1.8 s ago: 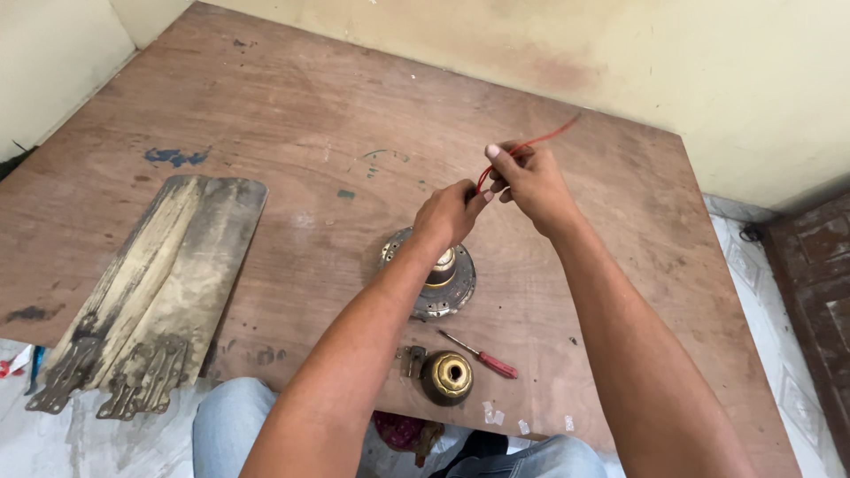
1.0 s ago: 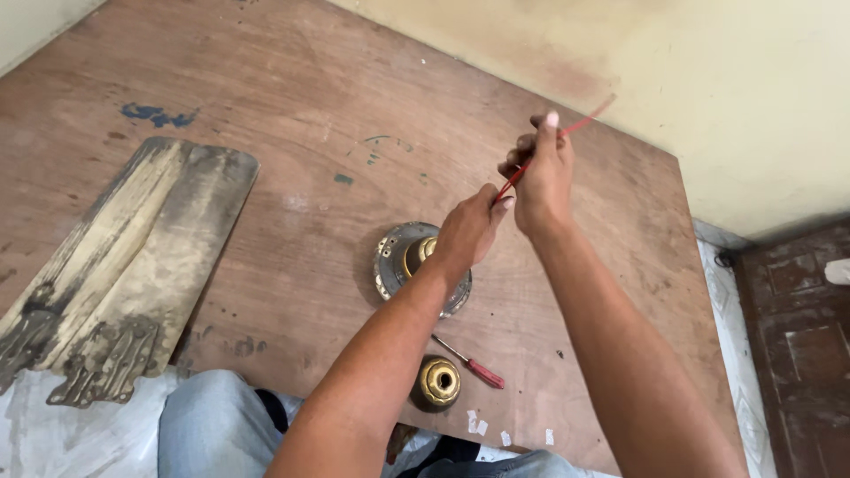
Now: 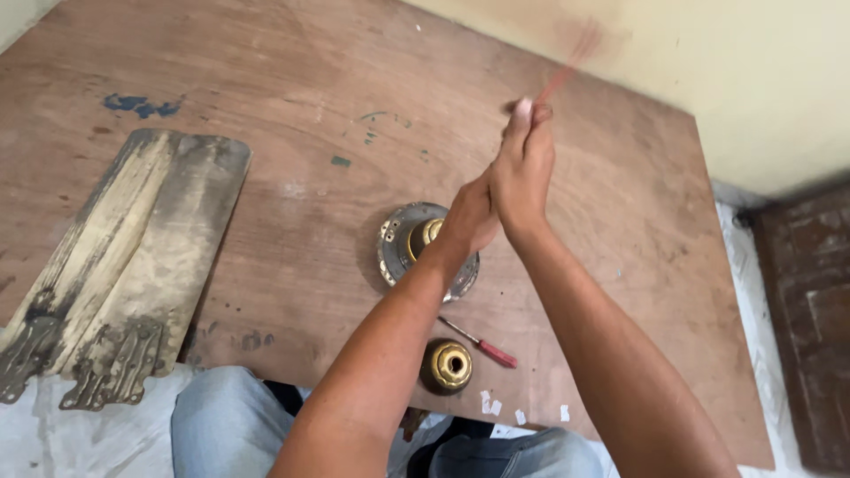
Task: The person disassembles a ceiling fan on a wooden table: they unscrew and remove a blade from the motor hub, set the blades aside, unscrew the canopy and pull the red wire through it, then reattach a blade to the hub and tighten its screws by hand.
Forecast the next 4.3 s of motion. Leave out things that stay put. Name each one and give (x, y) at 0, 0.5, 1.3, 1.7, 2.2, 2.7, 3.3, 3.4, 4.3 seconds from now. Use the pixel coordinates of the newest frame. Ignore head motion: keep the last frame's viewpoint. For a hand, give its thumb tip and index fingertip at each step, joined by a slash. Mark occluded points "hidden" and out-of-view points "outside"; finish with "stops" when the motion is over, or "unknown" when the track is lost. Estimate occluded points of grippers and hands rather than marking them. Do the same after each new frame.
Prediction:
red electrical wire: (542, 100) (513, 124) (519, 119) (551, 112) (546, 102) (554, 104) (552, 95) (559, 100) (550, 116)
fan motor hub with downrod: (428, 248) (440, 252) (445, 248) (449, 252) (444, 245) (437, 246) stops
left hand: (517, 188)/(511, 169) (511, 184)/(504, 198) (506, 179)/(504, 180) (505, 178)/(498, 187) (508, 173)/(502, 188) (505, 174)/(501, 186) (510, 165)/(520, 155) (517, 160)/(524, 150) (521, 148)/(527, 166)
right hand: (519, 109)/(512, 123) (504, 96)/(490, 125) (504, 94)/(497, 122) (522, 127)/(518, 122) (528, 127)/(564, 74) (537, 127)/(546, 103) (537, 139)/(533, 118) (525, 141)/(518, 124) (528, 144)/(554, 112)

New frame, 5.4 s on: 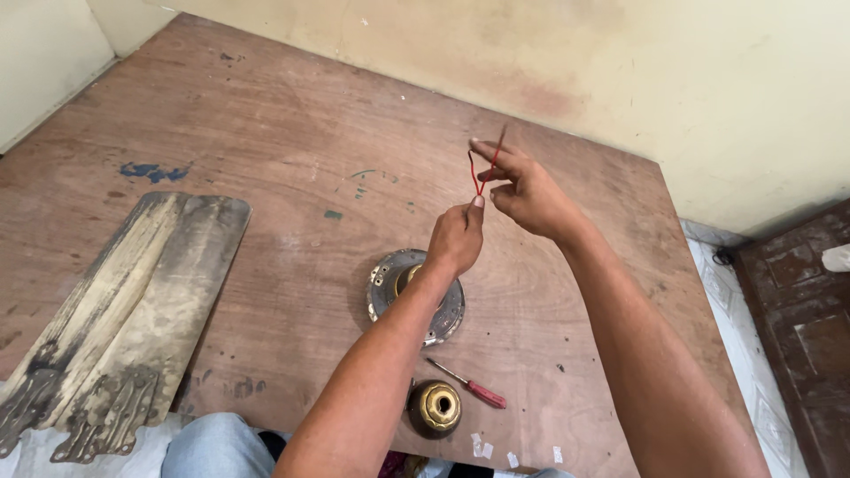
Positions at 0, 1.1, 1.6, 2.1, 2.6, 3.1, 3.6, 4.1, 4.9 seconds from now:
red electrical wire: (490, 170) (515, 173) (508, 169) (497, 160) (498, 158) (528, 179) (521, 170) (526, 178) (519, 181)
fan motor hub with downrod: (416, 292) (429, 299) (432, 299) (429, 294) (427, 292) (431, 294) (429, 296) stops
left hand: (480, 197)/(476, 226) (478, 200)/(474, 224) (481, 204)/(486, 214) (490, 208)/(492, 220) (491, 210)/(493, 219) (485, 208)/(486, 220) stops
right hand: (501, 198)/(473, 142) (504, 199)/(512, 199) (510, 186)/(503, 175) (486, 178)/(485, 171) (490, 170)/(499, 160) (518, 169)/(505, 165) (522, 187)/(519, 166) (517, 169)/(513, 165) (521, 184)/(519, 178)

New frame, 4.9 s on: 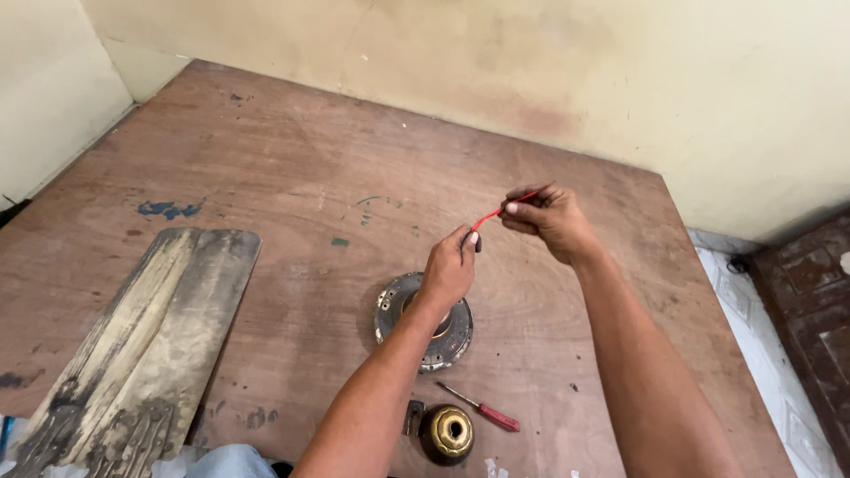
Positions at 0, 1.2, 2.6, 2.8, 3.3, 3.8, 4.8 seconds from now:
red electrical wire: (506, 206) (490, 191) (499, 195) (506, 200) (537, 190) stops
fan motor hub with downrod: (424, 317) (422, 316) (438, 326) (439, 332) (458, 327) (465, 323) (474, 318)
left hand: (475, 235)/(473, 243) (471, 232)/(472, 244) (473, 234)/(478, 255) (480, 238)/(486, 247) (490, 260)/(481, 240) (478, 263)/(475, 244) (474, 260)/(465, 262)
right hand: (513, 207)/(511, 201) (495, 187)/(493, 187) (488, 187)/(483, 186) (512, 213)/(502, 213) (506, 378)/(494, 376) (489, 423)/(477, 416) (497, 401)/(487, 392)

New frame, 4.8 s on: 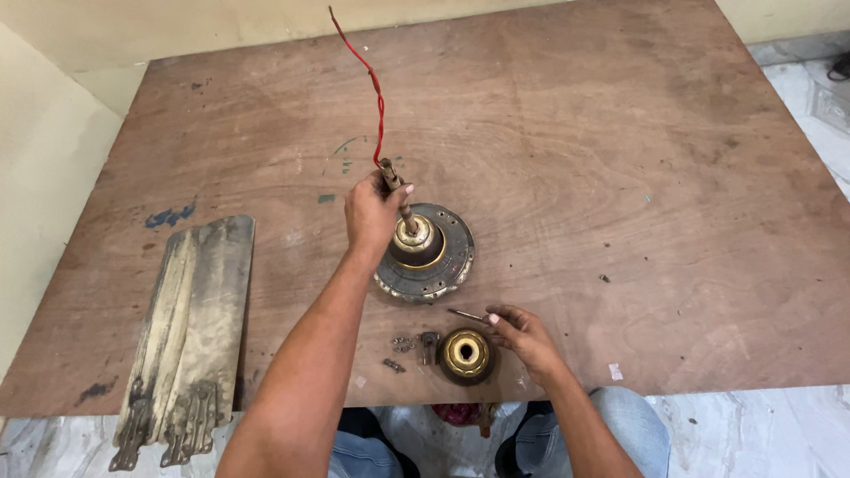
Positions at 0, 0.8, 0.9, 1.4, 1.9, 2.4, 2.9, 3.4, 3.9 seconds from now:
dirty cream fan blade: (215, 329) (215, 329) (215, 329) (215, 329) (215, 329) (228, 289) (273, 310) (280, 304) (294, 312)
fan motor hub with downrod: (421, 247) (415, 250) (414, 253) (403, 255) (403, 255) (403, 255) (403, 255) (403, 255) (395, 258)
left hand: (409, 187)/(400, 191) (411, 193)/(401, 188) (411, 205)/(390, 185) (232, 331)/(215, 331) (213, 431)/(215, 433) (226, 343)/(233, 342) (308, 366)/(328, 350) (320, 371)/(345, 355) (328, 371)/(347, 356)
right hand: (493, 317)/(488, 310) (493, 320)/(487, 312) (496, 321)/(490, 311) (510, 331)/(496, 322) (489, 367)/(475, 360) (438, 381)/(436, 350) (358, 393)/(338, 349) (350, 383)/(334, 365) (420, 299)/(429, 271)

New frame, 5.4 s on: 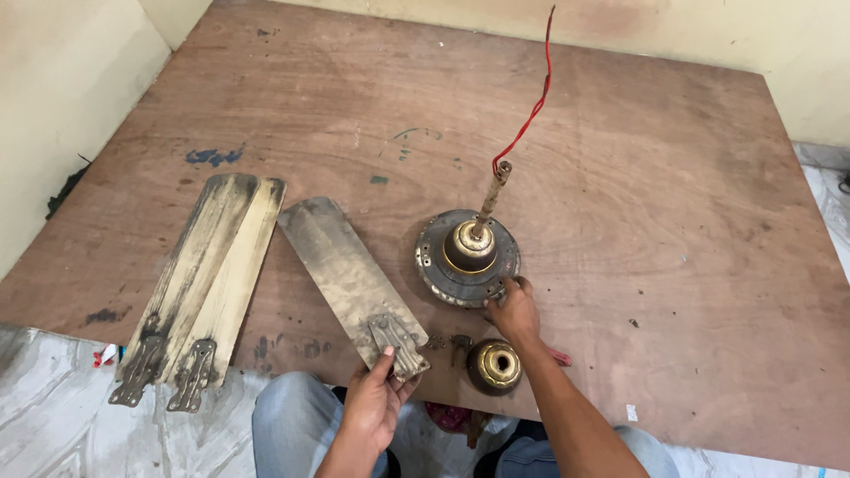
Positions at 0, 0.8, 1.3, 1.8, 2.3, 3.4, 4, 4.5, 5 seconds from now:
dirty cream fan blade: (348, 281) (393, 239) (340, 251) (323, 209) (329, 217) (329, 215) (309, 232) (298, 221) (310, 224)
fan motor hub with downrod: (469, 252) (473, 415) stops
left hand: (389, 348)/(398, 344) (390, 312)/(396, 305) (373, 286)/(380, 276) (358, 236)/(366, 227) (361, 248)/(364, 238) (347, 240)/(357, 231) (354, 247)/(359, 237) (350, 245)/(351, 232) (348, 244)/(355, 235)
right hand: (488, 302)/(507, 275) (482, 315)/(472, 312) (514, 295)/(504, 294) (514, 254)/(504, 247) (511, 257)/(503, 246) (505, 255)/(503, 237) (512, 272)/(510, 247) (499, 275)/(496, 260) (500, 281)/(513, 242)

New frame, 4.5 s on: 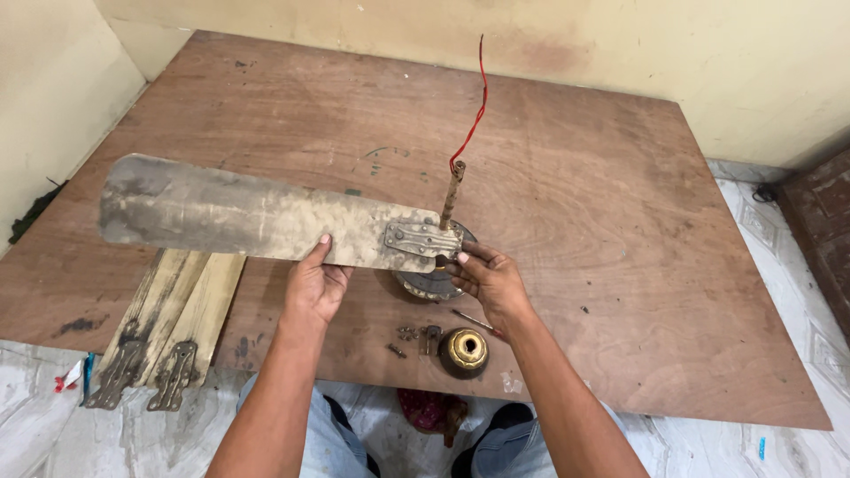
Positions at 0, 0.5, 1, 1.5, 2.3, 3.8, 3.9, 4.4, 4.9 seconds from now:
dirty cream fan blade: (276, 220) (287, 225) (300, 230) (335, 200) (301, 220) (299, 207) (300, 204) (307, 200) (309, 199)
left hand: (326, 237)/(327, 226) (325, 237)/(331, 231) (327, 235)/(334, 229) (333, 232)/(348, 226) (338, 243)/(340, 235) (330, 229)/(341, 223) (334, 226)/(344, 218) stops
right hand: (462, 255)/(458, 245) (463, 259)/(472, 227) (469, 254)/(462, 228) (461, 241)/(451, 244) (470, 253)/(462, 252) (465, 235)/(457, 231) stops

